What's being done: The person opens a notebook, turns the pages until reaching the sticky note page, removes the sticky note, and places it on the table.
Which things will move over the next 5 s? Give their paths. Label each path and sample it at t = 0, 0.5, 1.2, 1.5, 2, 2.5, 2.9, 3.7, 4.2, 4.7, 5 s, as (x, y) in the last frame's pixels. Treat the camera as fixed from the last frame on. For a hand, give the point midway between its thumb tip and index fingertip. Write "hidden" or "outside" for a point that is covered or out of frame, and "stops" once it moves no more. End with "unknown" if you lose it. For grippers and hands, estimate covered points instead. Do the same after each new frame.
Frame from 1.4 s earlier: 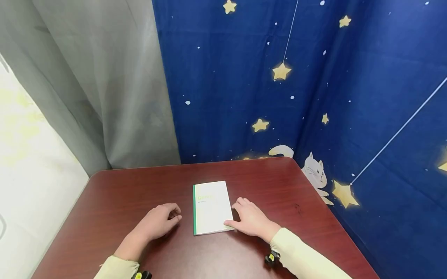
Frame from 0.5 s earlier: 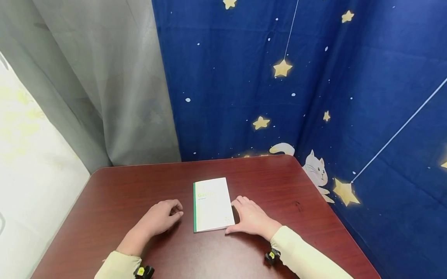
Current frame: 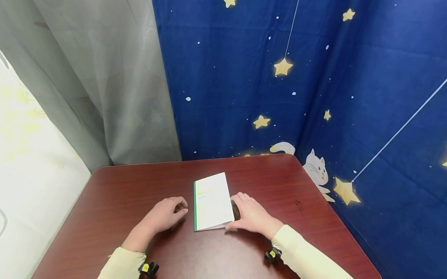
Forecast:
white notebook with green spine: (212, 202) (212, 202) (209, 202) (209, 203) (208, 203) (207, 204) (208, 204) (199, 203) stops
left hand: (182, 211) (186, 208) (194, 198) (201, 194) (204, 194) (201, 193) (195, 188) (170, 194) (169, 207) (173, 213) (173, 214)
right hand: (224, 216) (221, 210) (211, 206) (208, 205) (202, 206) (204, 204) (212, 203) (222, 201) (223, 204) (223, 207) (222, 209)

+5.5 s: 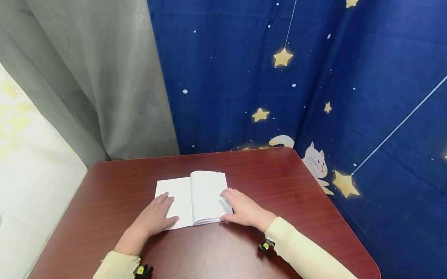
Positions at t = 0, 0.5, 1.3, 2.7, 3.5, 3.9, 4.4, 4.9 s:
left hand: (170, 209) (171, 209) (170, 209) (171, 209) (195, 203) (207, 204) (203, 202) (188, 202)
right hand: (216, 207) (212, 209) (212, 211) (215, 215) (213, 205) (210, 203) (207, 198) (216, 196)

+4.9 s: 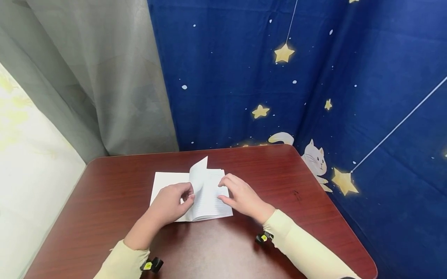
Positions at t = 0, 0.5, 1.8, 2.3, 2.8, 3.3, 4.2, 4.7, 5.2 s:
left hand: (187, 199) (160, 206) (142, 224) (144, 225) (172, 203) (183, 203) (183, 206) unknown
right hand: (215, 193) (219, 194) (220, 195) (220, 196) (220, 197) (218, 201) (210, 207) (209, 214) (211, 216)

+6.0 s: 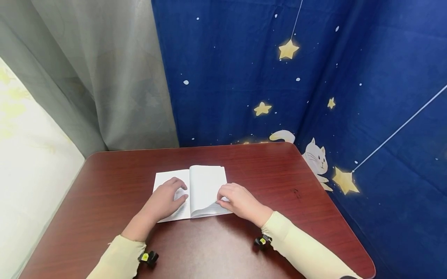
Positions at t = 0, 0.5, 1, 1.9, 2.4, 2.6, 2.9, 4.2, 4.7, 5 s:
left hand: (182, 194) (204, 203) (204, 201) (188, 198) (162, 202) (156, 205) (150, 208) (143, 224) (169, 203) (181, 198)

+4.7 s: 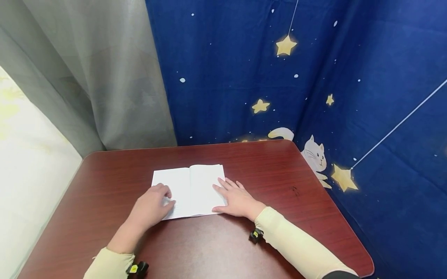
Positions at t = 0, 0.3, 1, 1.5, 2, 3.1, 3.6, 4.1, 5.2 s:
left hand: (167, 202) (179, 197) (182, 201) unknown

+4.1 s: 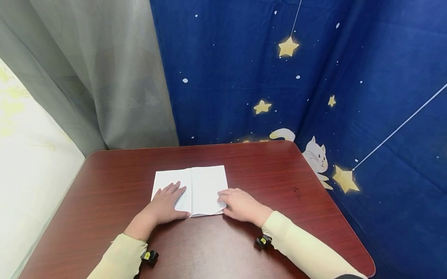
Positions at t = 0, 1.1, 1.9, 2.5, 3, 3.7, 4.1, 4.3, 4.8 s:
left hand: (184, 201) (199, 199) (203, 200) (195, 196) (185, 198) (162, 201) (149, 207) (146, 210) (145, 214)
right hand: (217, 206) (212, 200) (208, 197) (212, 190) (213, 198) unknown

